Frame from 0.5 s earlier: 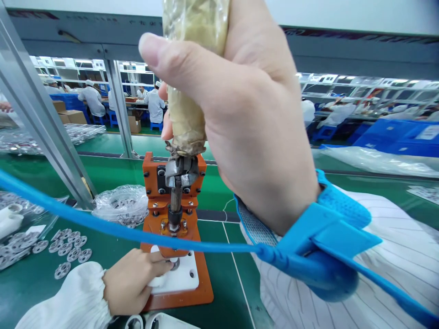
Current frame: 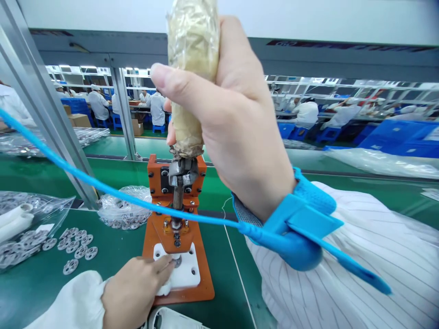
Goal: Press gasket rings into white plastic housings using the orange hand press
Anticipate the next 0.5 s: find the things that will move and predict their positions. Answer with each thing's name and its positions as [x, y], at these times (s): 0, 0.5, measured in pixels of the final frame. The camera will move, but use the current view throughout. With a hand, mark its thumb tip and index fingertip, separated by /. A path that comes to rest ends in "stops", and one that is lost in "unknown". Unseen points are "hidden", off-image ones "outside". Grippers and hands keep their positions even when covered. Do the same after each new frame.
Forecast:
white plastic housing: [163, 281] [169, 289]
left hand: [152, 288]/[176, 277] outside/[189, 307]

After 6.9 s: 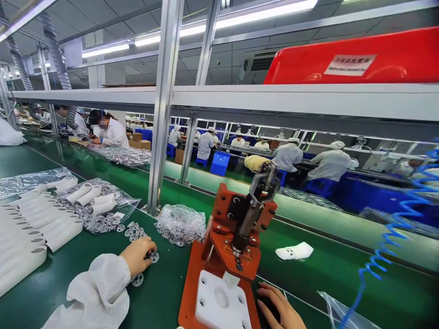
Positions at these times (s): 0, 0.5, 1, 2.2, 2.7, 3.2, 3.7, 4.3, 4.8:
white plastic housing: hidden outside outside outside outside outside [221, 326] outside [210, 315]
gray gasket ring: [154, 257] [154, 261] [218, 300] [224, 299] [226, 303] [226, 303] hidden hidden hidden
left hand: [147, 261]/[155, 255] [151, 263]/[152, 261] [206, 305]/[210, 295] [219, 301]/[215, 295] [210, 305]/[195, 305] outside outside outside [266, 228]/[257, 214]

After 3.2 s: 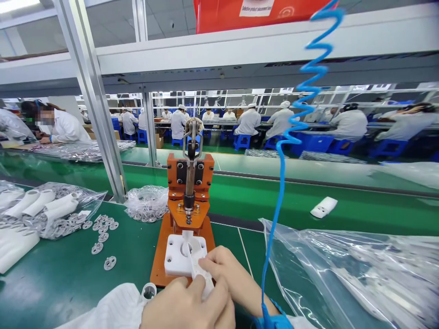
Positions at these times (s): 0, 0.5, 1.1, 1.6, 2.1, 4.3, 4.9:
tape-wrapped press lever handle: [194, 125] [194, 125] [194, 125] [194, 125] [202, 109] hidden [193, 124]
white plastic housing: [201, 268] [191, 267] [188, 273] [186, 266] [184, 273] [186, 268] [187, 274]
left hand: [222, 302]/[223, 296] [191, 293]/[203, 283] [190, 295]/[197, 282] [172, 174]/[170, 164] [247, 68]/[245, 86] unknown
right hand: [200, 259]/[216, 273] [205, 248]/[215, 274] [206, 298]/[188, 282] [193, 283]/[182, 272] [193, 291]/[181, 278] [194, 280]/[175, 273] [191, 276]/[178, 271]

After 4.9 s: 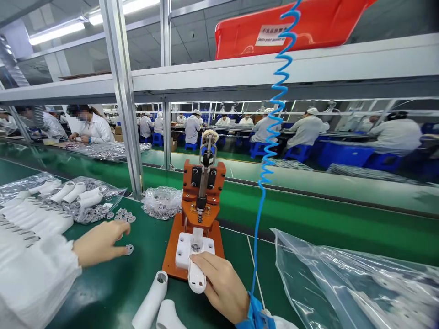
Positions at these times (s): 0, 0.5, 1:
white plastic housing: [197, 267] [220, 263] [239, 182]
left hand: [127, 247]/[125, 240] [130, 253]/[134, 246] [132, 260]/[136, 252]
right hand: [201, 267]/[190, 262] [228, 250]/[223, 247] [261, 213]/[272, 202]

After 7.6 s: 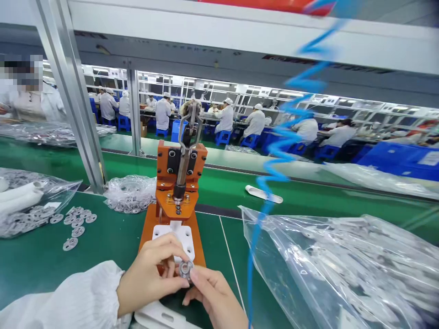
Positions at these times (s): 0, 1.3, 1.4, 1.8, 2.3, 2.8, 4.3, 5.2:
tape-wrapped press lever handle: [188, 110] [188, 110] [188, 110] [188, 110] [188, 110] [188, 110] [184, 165] [191, 194]
white plastic housing: [165, 317] [159, 315] [159, 315] [157, 322] [190, 283] [184, 265] [177, 270] [179, 274]
gray gasket ring: [186, 270] [172, 236] [173, 236] [173, 236] [171, 236] hidden hidden hidden
left hand: [187, 282]/[190, 266] [173, 244]/[175, 236] [172, 241]/[175, 235] [172, 240]/[174, 236] [163, 251]/[147, 252] [184, 285]/[184, 284] [268, 151]/[221, 192] [254, 176]/[226, 194]
right hand: [188, 265]/[174, 283] [174, 323]/[175, 307] outside/[171, 315] outside [183, 269]/[184, 263] [189, 251]/[185, 246] [179, 270]/[166, 261] [185, 268]/[168, 257]

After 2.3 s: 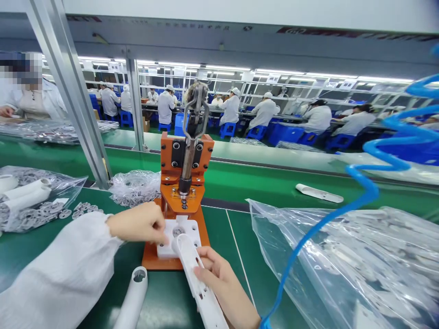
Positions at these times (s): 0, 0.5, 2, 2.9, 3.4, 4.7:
tape-wrapped press lever handle: [195, 93] [195, 93] [192, 158] [199, 189] [185, 93] [200, 99]
white plastic housing: [199, 279] [193, 261] [186, 267] [187, 271] [188, 265] [249, 245]
left hand: [170, 247]/[155, 248] [193, 282]/[193, 281] unknown
right hand: [191, 265]/[192, 258] [197, 247]/[193, 241] [188, 266]/[173, 257] [194, 264]/[176, 254] [195, 271]/[178, 263] [254, 244]/[249, 239]

